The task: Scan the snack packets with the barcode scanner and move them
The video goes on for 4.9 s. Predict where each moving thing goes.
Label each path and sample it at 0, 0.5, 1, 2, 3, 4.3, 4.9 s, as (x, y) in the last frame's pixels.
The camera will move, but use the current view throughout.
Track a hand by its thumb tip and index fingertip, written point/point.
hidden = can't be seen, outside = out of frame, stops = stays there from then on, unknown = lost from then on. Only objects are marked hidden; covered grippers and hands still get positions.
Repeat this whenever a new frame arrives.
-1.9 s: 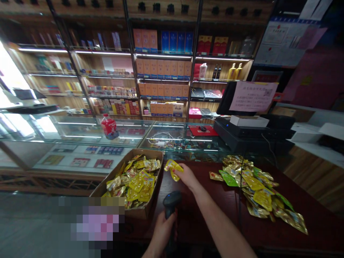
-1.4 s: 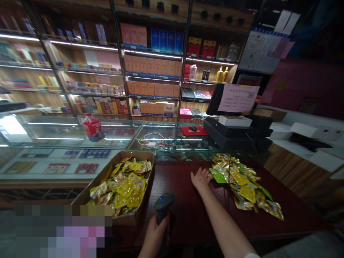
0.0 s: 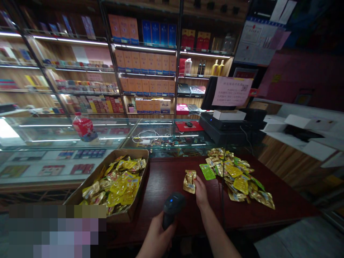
black barcode scanner: (173, 206) (170, 207) (172, 204) (181, 195) (182, 193) hidden hidden
left hand: (179, 220)/(175, 222) (176, 221)/(173, 224) (178, 218)/(175, 219) (185, 206)/(183, 207) (186, 202)/(185, 205) unknown

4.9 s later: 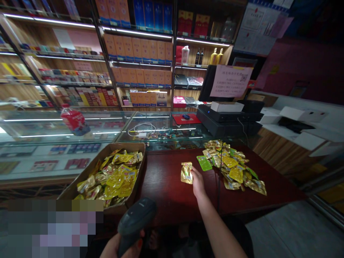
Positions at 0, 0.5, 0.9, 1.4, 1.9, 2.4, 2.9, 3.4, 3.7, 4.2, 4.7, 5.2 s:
black barcode scanner: hidden hidden (154, 234) (172, 201) (179, 186) (179, 187) (180, 185) (163, 193) (164, 192) (162, 194) (164, 185) (159, 189)
gold foil snack packet: (187, 173) (187, 173) (187, 175) (187, 174) (186, 172) (187, 174) (185, 172) (157, 163) (121, 159) hidden hidden hidden
green snack packet: (204, 163) (204, 163) (204, 163) (204, 163) (204, 163) (204, 163) (204, 163) (204, 163) (204, 163) (185, 170) (183, 170) (155, 157)
right hand: (190, 170)/(189, 166) (191, 171)/(189, 166) (191, 172)/(189, 167) (191, 172)/(188, 166) (190, 170)/(187, 166) (189, 170)/(186, 165) (188, 169)/(186, 162) (157, 160)/(155, 156) (166, 150)/(167, 143) (187, 174)/(188, 163) (184, 175)/(187, 162) (152, 162)/(158, 150)

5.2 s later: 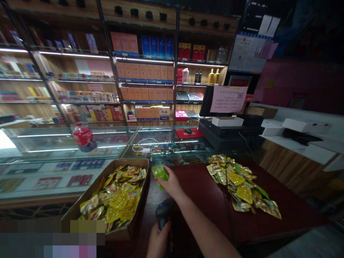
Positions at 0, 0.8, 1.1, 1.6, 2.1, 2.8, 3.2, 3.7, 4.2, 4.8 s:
black barcode scanner: (164, 211) (166, 212) (166, 213) (164, 217) (158, 208) (155, 218) (156, 215) (157, 218) (159, 215) (155, 219)
green snack packet: (160, 174) (116, 193) stops
gold foil snack packet: hidden (206, 169) (195, 183) (185, 187) (183, 189) (173, 188) hidden hidden hidden hidden
gold foil snack packet: hidden hidden hidden (201, 192) (201, 192) (201, 192) (201, 192) (188, 189) (180, 193) (138, 166)
left hand: (172, 219)/(169, 226) (173, 221)/(171, 228) (174, 221)/(171, 228) (172, 227)/(168, 235) (166, 217)/(164, 224) (162, 220)/(161, 230) (164, 221)/(162, 227) (165, 226)/(162, 234) (167, 229)/(164, 234) (162, 225)/(160, 232)
right hand: (157, 181)/(162, 167) (207, 171)/(207, 164) (197, 188)/(194, 180) (191, 199)/(183, 194) (191, 201)/(181, 197) (174, 192)/(172, 181) (166, 177)/(164, 167) (189, 190)/(192, 183) (184, 192)/(186, 188) (149, 165)/(154, 158)

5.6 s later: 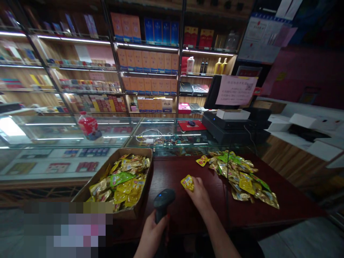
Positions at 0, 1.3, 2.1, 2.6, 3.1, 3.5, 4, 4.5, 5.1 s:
black barcode scanner: (163, 201) (157, 202) (162, 202) (171, 192) (171, 192) (174, 191) (162, 198) (163, 199) (168, 198)
yellow snack packet: (188, 183) (136, 157) stops
yellow snack packet: (202, 161) (203, 159) (196, 180) (196, 179) (195, 181) (195, 182) (159, 156) (122, 164) (122, 164)
gold foil snack packet: hidden hidden hidden hidden hidden hidden (211, 160) (209, 162) (193, 180)
left hand: (170, 213)/(166, 219) (164, 208)/(162, 214) (169, 211)/(166, 218) (177, 202)/(174, 207) (178, 202)/(177, 205) (180, 200)/(177, 205) (170, 204)/(167, 210) (171, 205)/(168, 210) (175, 208)/(171, 213)
right hand: (188, 188)/(189, 177) (189, 160)/(194, 154) (197, 179)/(195, 173) (199, 180)/(196, 176) unknown

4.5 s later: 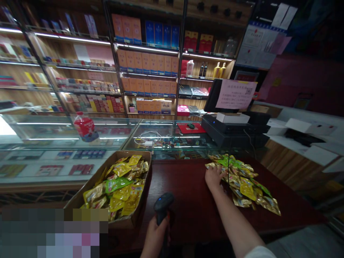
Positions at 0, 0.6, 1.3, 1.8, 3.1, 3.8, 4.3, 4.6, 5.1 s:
gold foil snack packet: (211, 166) (194, 185) (180, 174) hidden hidden hidden hidden hidden hidden
gold foil snack packet: hidden hidden hidden hidden (193, 183) (185, 175) (134, 173) stops
gold foil snack packet: hidden hidden hidden hidden hidden hidden hidden (213, 159) (203, 184)
left hand: (171, 212)/(168, 218) (175, 216)/(171, 221) (173, 214)/(170, 222) (172, 214)/(170, 220) (177, 219)/(174, 223) (174, 213)/(171, 219) (171, 214)/(170, 216) unknown
right hand: (207, 170)/(208, 165) (193, 189)/(198, 178) (176, 178)/(182, 168) (204, 163)/(207, 158) (193, 186)/(196, 183) (183, 175)/(184, 171) (207, 157)/(209, 152) (211, 157)/(212, 155) (204, 187)/(200, 179)

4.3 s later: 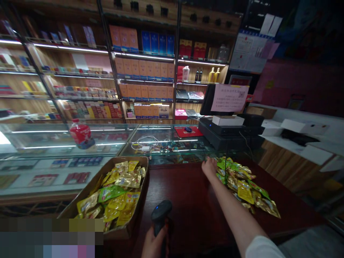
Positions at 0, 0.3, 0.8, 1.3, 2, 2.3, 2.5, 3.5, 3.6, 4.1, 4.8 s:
black barcode scanner: (161, 214) (161, 214) (162, 215) (163, 214) (166, 212) (166, 214) (168, 214) (163, 211) (161, 211) (164, 211) (164, 207)
gold foil snack packet: hidden (210, 162) (201, 189) (192, 188) (190, 187) (189, 190) (192, 193) (149, 163) (133, 168) hidden hidden
green snack packet: hidden hidden (202, 177) (203, 181) (203, 181) (203, 181) (203, 181) (203, 181) (203, 181) (194, 180) (189, 188)
right hand: (204, 161)/(206, 156) (209, 161)/(209, 158) (202, 192)/(198, 183) (197, 195)/(197, 190) (197, 196)/(197, 190) (197, 197)/(196, 191) (196, 198)/(196, 191) (155, 169)/(158, 164) (152, 167)/(155, 160) (196, 187)/(197, 180) (196, 191)/(196, 185)

